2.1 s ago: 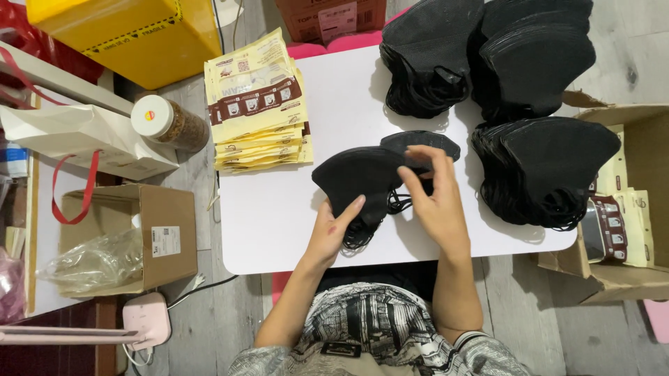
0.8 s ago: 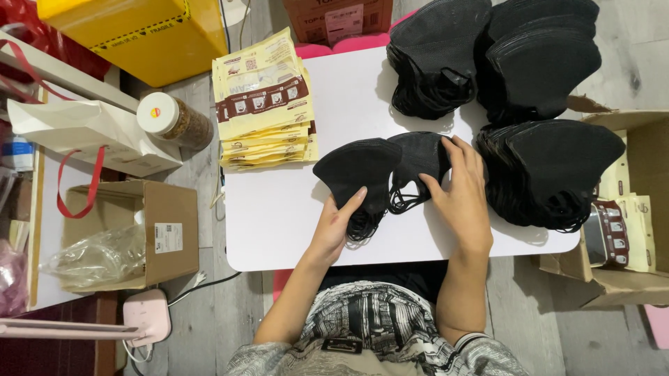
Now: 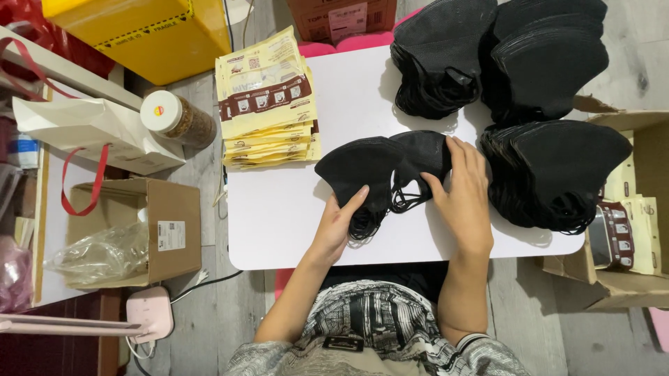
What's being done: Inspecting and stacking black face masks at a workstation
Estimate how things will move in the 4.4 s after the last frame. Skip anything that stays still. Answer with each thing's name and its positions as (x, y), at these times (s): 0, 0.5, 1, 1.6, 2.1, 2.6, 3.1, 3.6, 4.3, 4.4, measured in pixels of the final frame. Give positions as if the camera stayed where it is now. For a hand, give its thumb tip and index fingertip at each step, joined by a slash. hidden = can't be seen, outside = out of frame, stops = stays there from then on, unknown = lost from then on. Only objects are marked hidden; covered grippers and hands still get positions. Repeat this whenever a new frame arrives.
bundle of black face masks: (360, 172) (359, 173) (359, 174) (360, 174) (358, 174) (359, 173) (366, 174) (374, 174) (380, 183) (380, 183)
single black face mask: (424, 157) (426, 157) (426, 165) (429, 173) (440, 176) (425, 197) (375, 264) (370, 217) (379, 189) (379, 189)
left hand: (369, 186)/(365, 176) (368, 186)/(365, 177) (369, 187)/(366, 179) (370, 187)/(366, 176) (370, 187)/(367, 178) (372, 186)/(368, 180) (376, 187)/(373, 181) (386, 194)/(376, 190) (386, 210)/(378, 198) (386, 210)/(378, 199)
right hand: (423, 175)/(447, 139) (425, 181)/(438, 141) (431, 167)/(443, 141) (445, 164)/(452, 163) (483, 171)/(475, 167) (470, 181)/(459, 174) (399, 243)/(389, 242) (401, 201)/(406, 192) (406, 169)/(422, 175) (406, 169)/(421, 174)

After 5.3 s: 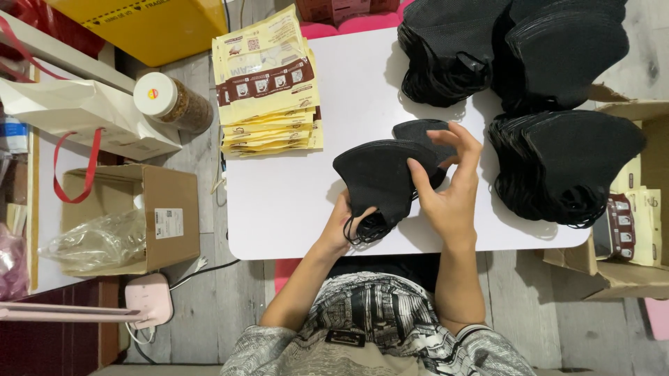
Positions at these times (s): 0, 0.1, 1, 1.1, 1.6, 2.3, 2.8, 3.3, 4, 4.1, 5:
bundle of black face masks: (382, 176) (381, 177) (381, 175) (382, 174) (383, 174) (381, 176) (362, 169) (350, 161) stops
left hand: (390, 201)/(376, 183) (388, 203)/(375, 183) (338, 181)/(366, 169) (334, 182)/(367, 170) (391, 194)/(391, 182) (389, 196)/(387, 183) (366, 182)/(367, 175) (361, 172)/(363, 165) (360, 170)/(358, 164) (361, 171)/(358, 164) (356, 174)/(355, 166)
right hand: (412, 158)/(452, 125) (411, 160)/(447, 122) (409, 158)/(430, 132) (409, 156)/(430, 131) (411, 154)/(432, 130) (411, 156)/(432, 132) (436, 149)/(442, 129) (420, 161)/(438, 131) (423, 165)/(449, 130) stops

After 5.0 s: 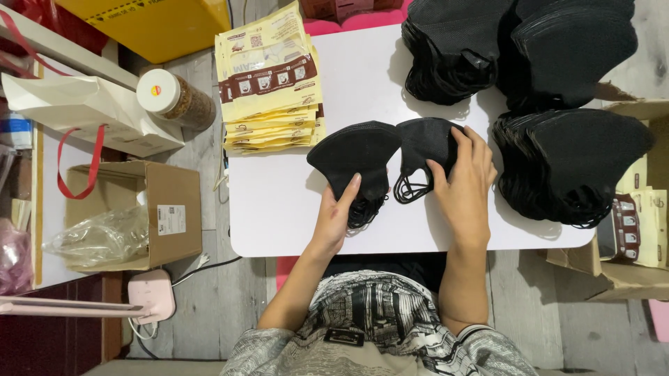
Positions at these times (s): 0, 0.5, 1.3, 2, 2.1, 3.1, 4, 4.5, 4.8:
single black face mask: (430, 144) (430, 144) (431, 145) (432, 149) (432, 151) (444, 162) (453, 168) (457, 172) (453, 183)
right hand: (428, 164)/(452, 131) (428, 163)/(454, 128) (431, 166)/(456, 127) (444, 155)/(453, 129) (452, 151)/(451, 131) (476, 154)/(485, 149) (498, 156)/(499, 152) (510, 159)/(501, 153) (506, 165)/(497, 162)

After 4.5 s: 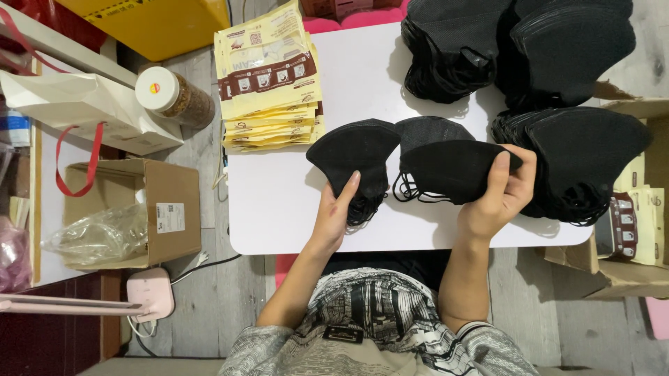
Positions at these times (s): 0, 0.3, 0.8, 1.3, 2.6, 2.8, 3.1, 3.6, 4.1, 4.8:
bundle of black face masks: (353, 158) (354, 157) (357, 157) (370, 155) (387, 169) (387, 169) (388, 171) (389, 171) (386, 171) (384, 191)
single black face mask: (456, 169) (452, 181) (435, 210) (381, 227) (387, 178) (387, 179) (388, 179) (389, 177) (386, 179) hidden
left hand: (358, 170)/(358, 163) (359, 171)/(358, 162) (361, 171)/(360, 164) (375, 174)/(372, 170) (384, 196)/(383, 190) (387, 198)/(385, 195) (389, 199)/(386, 196) (390, 201)/(385, 201) (388, 203)/(385, 191) (355, 225)/(357, 211)
right hand: (509, 156)/(500, 151) (505, 162)/(496, 159) (476, 184)/(465, 183) (413, 209)/(411, 201) (424, 157)/(437, 167) (424, 156)/(437, 167) (425, 156)/(438, 167) (426, 153)/(439, 165) (423, 156)/(438, 168) (425, 174)/(427, 161)

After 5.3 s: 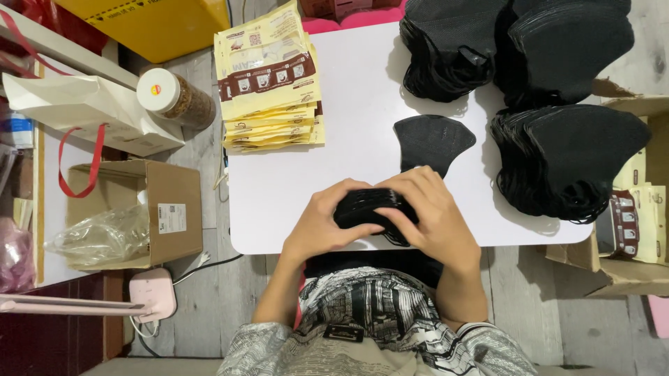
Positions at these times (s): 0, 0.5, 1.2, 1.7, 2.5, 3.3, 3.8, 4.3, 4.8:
bundle of black face masks: (373, 207) (364, 195) (360, 193) (360, 193) (362, 192) (368, 197) stops
left hand: (380, 231)/(373, 191) (374, 206)/(361, 183) (377, 204)/(362, 179) (379, 203)/(366, 178) (363, 208)/(367, 179) (368, 213)/(360, 183) (353, 200)/(351, 181) (374, 226)/(380, 206) (372, 236)/(380, 214)
right hand: (377, 207)/(377, 186) (358, 211)/(365, 161) (348, 216)/(370, 151) (349, 215)/(372, 150) (353, 211)/(374, 149) (372, 207)/(386, 183) (387, 203)/(395, 183) (388, 196)/(401, 182) (390, 197)/(401, 182)

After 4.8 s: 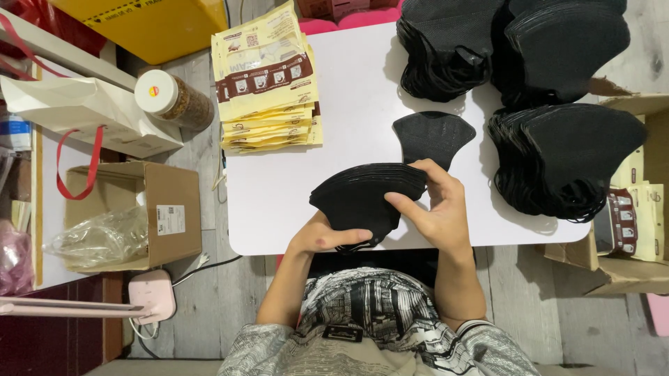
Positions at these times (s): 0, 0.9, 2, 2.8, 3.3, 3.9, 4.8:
bundle of black face masks: (366, 195) (368, 193) (362, 183) (358, 174) stops
left hand: (370, 234)/(378, 212) (373, 222)/(380, 203) (370, 208)/(366, 188) (373, 198)/(368, 172) stops
right hand: (388, 194)/(399, 180) (388, 193)/(399, 177) (391, 186)/(405, 151) (430, 146)/(439, 132) (423, 153)/(447, 123) (417, 160)/(446, 124) (424, 156)/(449, 125)

